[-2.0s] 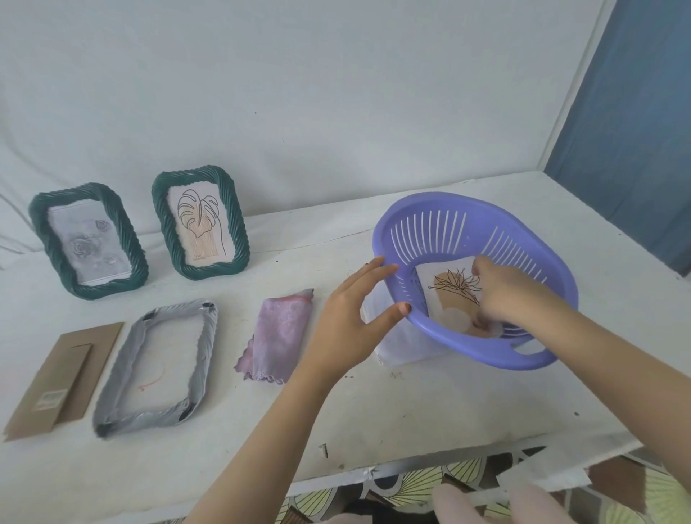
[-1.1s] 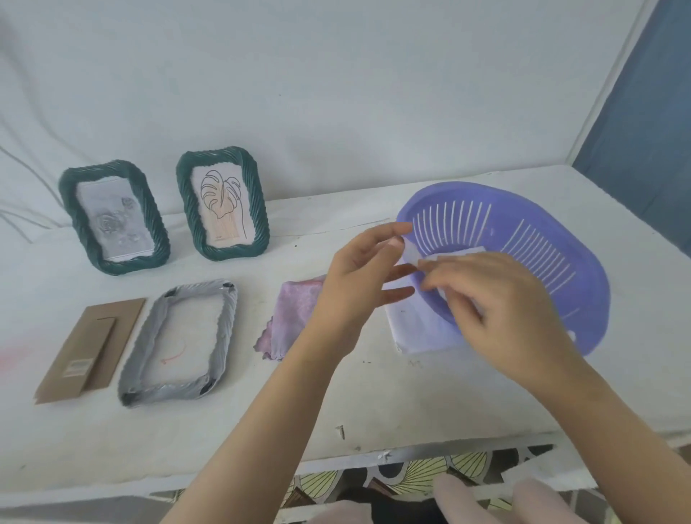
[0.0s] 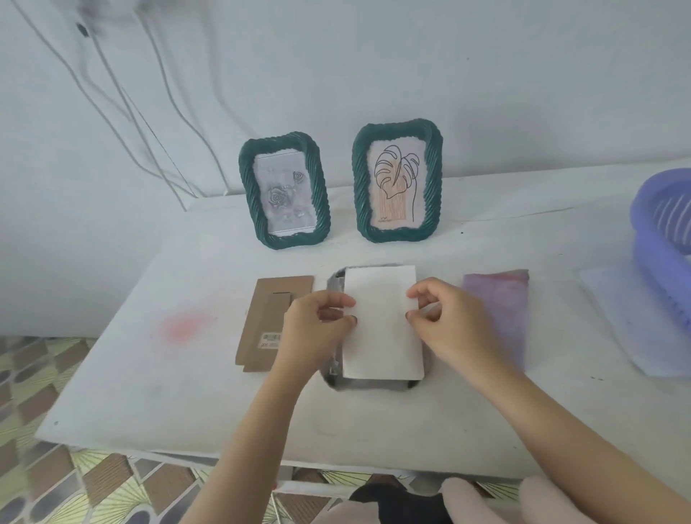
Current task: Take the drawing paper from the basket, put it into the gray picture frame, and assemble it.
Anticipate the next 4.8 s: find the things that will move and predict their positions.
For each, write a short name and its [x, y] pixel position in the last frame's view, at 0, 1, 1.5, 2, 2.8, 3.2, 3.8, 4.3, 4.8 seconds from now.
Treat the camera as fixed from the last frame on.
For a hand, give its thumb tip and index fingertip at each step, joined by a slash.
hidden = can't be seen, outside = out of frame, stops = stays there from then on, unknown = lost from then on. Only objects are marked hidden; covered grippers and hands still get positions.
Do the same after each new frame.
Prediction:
left hand: [351, 317]/[356, 304] [348, 329]/[353, 302] [337, 324]/[347, 299] [334, 320]/[347, 300] [341, 311]/[348, 291] [341, 313]/[349, 293] [344, 314]/[352, 293] [350, 320]/[352, 298] [349, 323]/[348, 303]
right hand: [412, 311]/[406, 297] [403, 317]/[400, 290] [400, 318]/[398, 291] [403, 308]/[394, 289] [407, 300]/[397, 285] [406, 301]/[398, 289] [409, 306]/[401, 291] [407, 315]/[400, 297] [404, 315]/[401, 292]

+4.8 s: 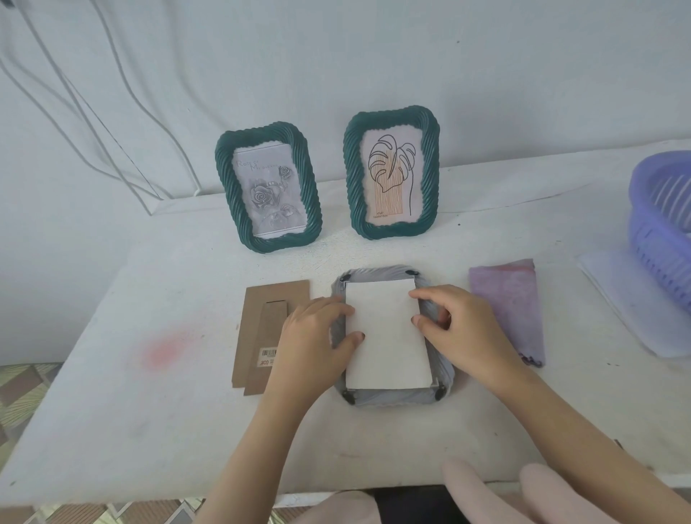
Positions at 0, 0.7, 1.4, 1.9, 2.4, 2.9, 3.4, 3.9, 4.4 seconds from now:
brown cardboard frame backing: [269, 335] [269, 335] [269, 335] [271, 339] [269, 322] [372, 338] [388, 335] stops
left hand: [357, 330]/[353, 307] [367, 339]/[353, 297] [279, 328]/[252, 303] [285, 334]/[249, 296] [255, 313]/[261, 284] [348, 324]/[356, 298] [364, 321]/[372, 301] [364, 320]/[359, 304] [367, 322]/[358, 295]
right hand: [416, 316]/[410, 291] [415, 312]/[411, 294] [413, 315]/[409, 295] [414, 315]/[408, 297] [416, 315]/[410, 296] [435, 309]/[412, 298] [428, 318]/[414, 297] [417, 315]/[414, 287] [420, 318]/[415, 288]

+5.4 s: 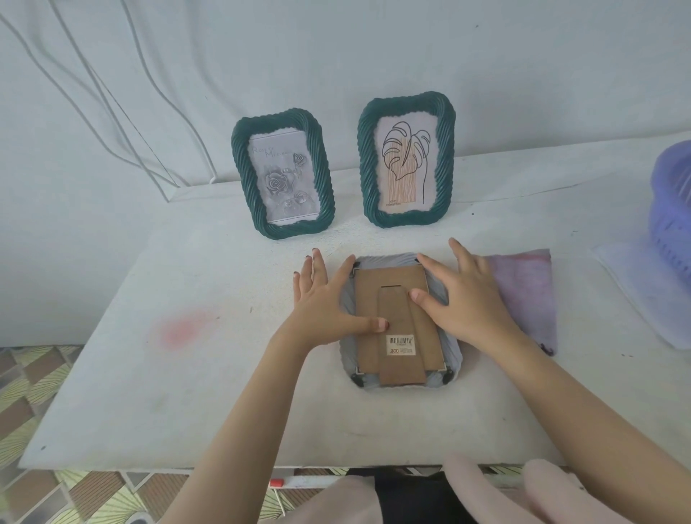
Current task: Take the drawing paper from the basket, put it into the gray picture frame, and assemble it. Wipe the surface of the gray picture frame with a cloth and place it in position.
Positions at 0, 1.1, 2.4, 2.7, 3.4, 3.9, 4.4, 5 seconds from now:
flower drawing paper: hidden hidden hidden hidden hidden hidden [345, 301] [404, 297]
gray picture frame: [399, 321] [399, 321] [399, 321] [399, 321] [398, 323] [385, 313] [339, 302] [405, 298]
left hand: [389, 321]/[354, 248] [389, 320]/[394, 295] [371, 366]/[394, 319] [368, 365]/[393, 319] [371, 367]/[394, 320] [431, 288]/[392, 270] [306, 274]/[326, 239] [359, 308]/[351, 267]
right hand: [411, 286]/[417, 247] [416, 297]/[408, 266] [433, 381]/[411, 341] [442, 388]/[440, 361] [437, 360]/[418, 343] [490, 281]/[455, 266] [442, 299]/[432, 282] [453, 302]/[453, 260]

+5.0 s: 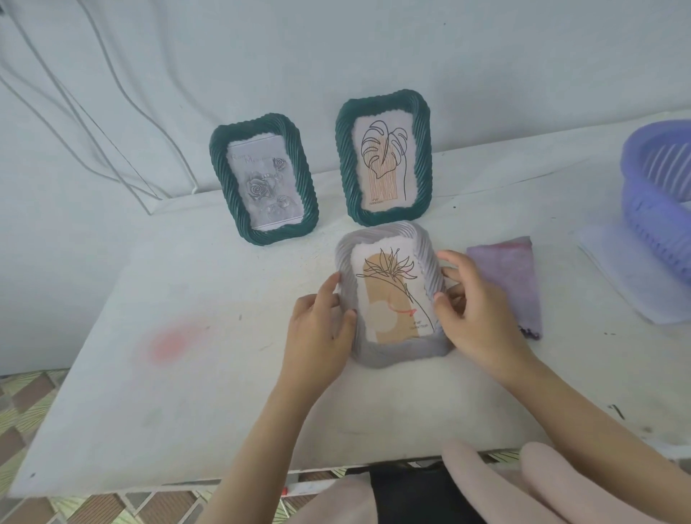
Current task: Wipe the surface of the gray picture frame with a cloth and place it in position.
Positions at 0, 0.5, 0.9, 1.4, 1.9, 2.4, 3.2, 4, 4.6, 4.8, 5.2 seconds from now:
flower drawing paper: [392, 293] [392, 297] [392, 297] [392, 297] [392, 297] [392, 297] [392, 297] [392, 297] [401, 297] [419, 281] [490, 231]
gray picture frame: [393, 294] [395, 303] [395, 303] [395, 303] [395, 303] [395, 303] [395, 303] [395, 303] [406, 301] [422, 284] [492, 231]
pink-purple cloth: [509, 285] [499, 279] [427, 274] [382, 286] [378, 294] [383, 289] [405, 345] [511, 280] [512, 296] stops
left hand: [347, 307]/[337, 268] [357, 312]/[350, 283] [374, 340]/[354, 281] [380, 353]/[352, 278] [379, 353]/[350, 277] [379, 352]/[350, 277] [378, 354]/[351, 277] [382, 354]/[353, 270] [385, 351]/[358, 259] [372, 296]/[357, 230] [436, 241]/[445, 180]
right hand: [439, 294]/[437, 254] [486, 290]/[492, 264] [430, 266]/[418, 240] [395, 316]/[381, 287] [385, 320]/[377, 313] [390, 310]/[383, 295] [394, 360]/[386, 318] [453, 288]/[452, 264] [437, 293]/[442, 232] [465, 282]/[472, 218] [576, 198]/[600, 140]

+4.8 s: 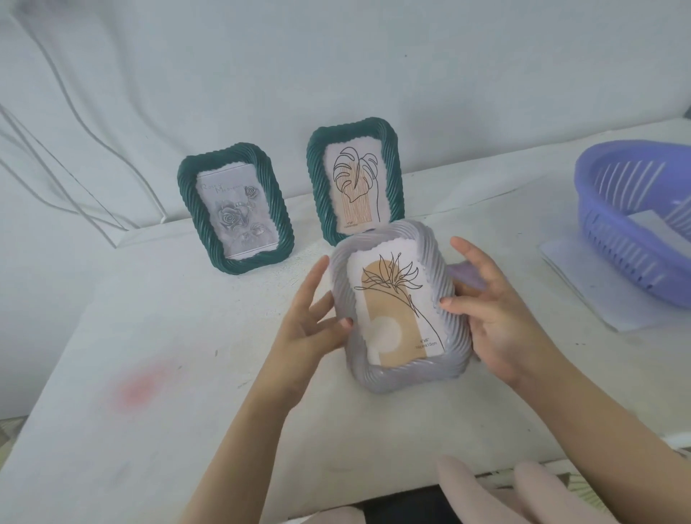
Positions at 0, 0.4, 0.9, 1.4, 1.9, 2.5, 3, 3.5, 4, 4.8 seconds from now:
flower drawing paper: [397, 304] [464, 251] [503, 188] [488, 160] [476, 159] [482, 171] stops
gray picture frame: [401, 307] [465, 251] [504, 190] [489, 160] [477, 158] [481, 170] stops
white paper with cat sketch: [599, 284] [599, 284] [599, 284] [599, 284] [599, 284] [599, 284] [599, 284] [599, 284] [599, 284] [619, 274]
purple plastic basket: [642, 218] [642, 218] [642, 218] [642, 218] [642, 218] [642, 218] [642, 218] [642, 218] outside outside
left hand: [351, 324]/[332, 258] [410, 266]/[415, 207] [452, 208]/[454, 135] [437, 180]/[453, 108] [433, 179]/[446, 108] [440, 188]/[451, 120] [454, 226]/[456, 164] [556, 262]/[549, 220] [574, 264]/[545, 224] [568, 269]/[560, 210]
right hand: [441, 303]/[443, 241] [537, 220]/[553, 167] [606, 122]/[594, 84] [563, 98]/[539, 85] [544, 100]/[516, 89] [549, 119]/[528, 103] [537, 184]/[549, 150] [671, 259]/[644, 213] outside/[656, 230] outside

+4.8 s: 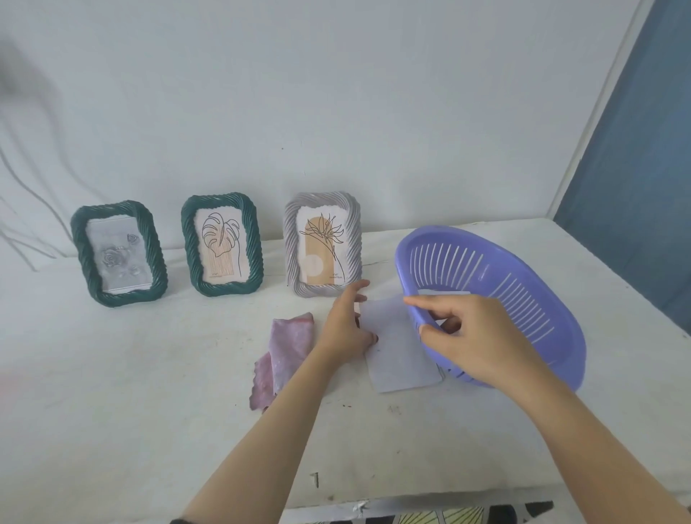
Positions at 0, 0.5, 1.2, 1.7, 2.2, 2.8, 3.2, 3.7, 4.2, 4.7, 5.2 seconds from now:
pink-purple cloth: [283, 360] [283, 360] [283, 360] [283, 360] [283, 360] [283, 360] [283, 360] [286, 367] [206, 342] [189, 307] [211, 385]
white paper with cat sketch: [397, 346] [375, 335] [407, 275] [440, 280] [463, 293] [453, 328] stops
purple plastic basket: [491, 308] [487, 312] [476, 315] stops
left hand: [369, 337]/[370, 284] [342, 332]/[359, 301] [376, 279]/[387, 237] [418, 271]/[435, 247] [418, 274]/[432, 253] [405, 296]/[410, 277] [347, 305]/[347, 278] [277, 343]/[279, 336] [224, 306]/[231, 278] [171, 307]/[162, 261] [187, 384]/[187, 355]
right hand: [423, 325]/[400, 294] [415, 334]/[392, 304] [438, 282]/[438, 249] [434, 312]/[441, 269] [488, 291]/[486, 276] [488, 325]/[483, 322] [458, 290]/[459, 280] [335, 342]/[326, 321] [225, 322]/[247, 255] [234, 291]/[243, 240] [240, 367]/[255, 316]

